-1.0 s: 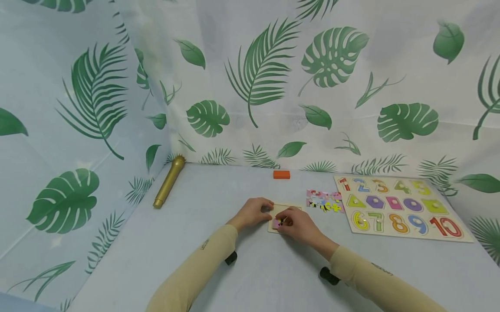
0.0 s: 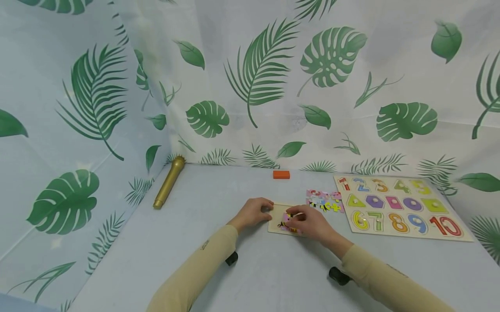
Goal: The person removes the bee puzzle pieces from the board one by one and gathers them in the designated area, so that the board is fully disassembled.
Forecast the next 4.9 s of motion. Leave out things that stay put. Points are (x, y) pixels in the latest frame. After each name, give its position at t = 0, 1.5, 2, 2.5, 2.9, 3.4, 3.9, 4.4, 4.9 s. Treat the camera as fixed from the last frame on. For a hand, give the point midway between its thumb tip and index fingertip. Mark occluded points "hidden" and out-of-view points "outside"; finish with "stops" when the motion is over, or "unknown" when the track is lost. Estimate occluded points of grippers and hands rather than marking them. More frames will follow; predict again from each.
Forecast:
pink corner puzzle piece: (287, 218) (312, 216) (312, 215) (310, 214) (310, 214) (310, 214) (310, 215) (310, 214) hidden
right hand: (295, 217) (320, 215) (320, 215) (320, 214) (319, 214) (317, 213) (319, 215) (319, 214) (309, 214)

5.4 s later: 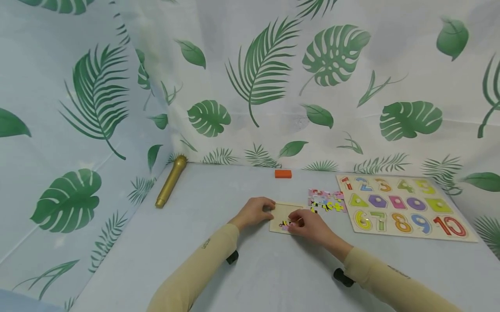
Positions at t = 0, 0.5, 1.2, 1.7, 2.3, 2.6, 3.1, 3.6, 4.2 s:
pink puzzle piece with bee stripes: (285, 225) (286, 225) (287, 225) (286, 225) (287, 222) (296, 219) (326, 213) stops
right hand: (296, 223) (295, 225) (294, 226) (294, 224) (296, 222) (305, 219) (333, 215) stops

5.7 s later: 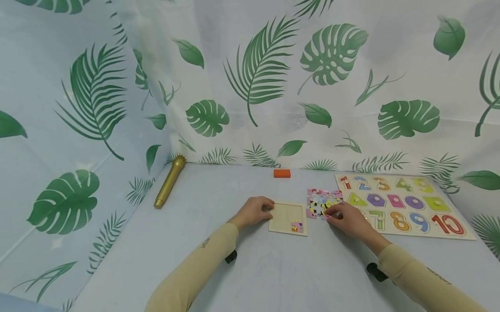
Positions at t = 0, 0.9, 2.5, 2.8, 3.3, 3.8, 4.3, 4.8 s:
right hand: (334, 217) (334, 217) (305, 223) (304, 226) stops

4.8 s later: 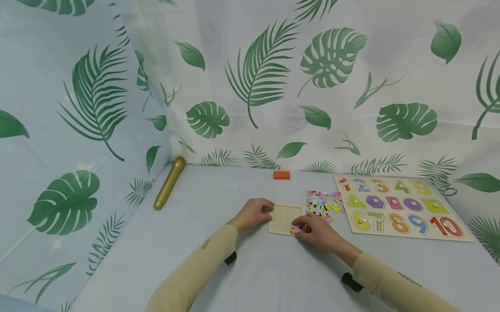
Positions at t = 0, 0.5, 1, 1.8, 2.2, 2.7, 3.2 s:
pink and orange corner puzzle piece: (295, 230) (298, 229) (329, 212) (340, 219) stops
right hand: (301, 229) (304, 228) (333, 215) (346, 219) stops

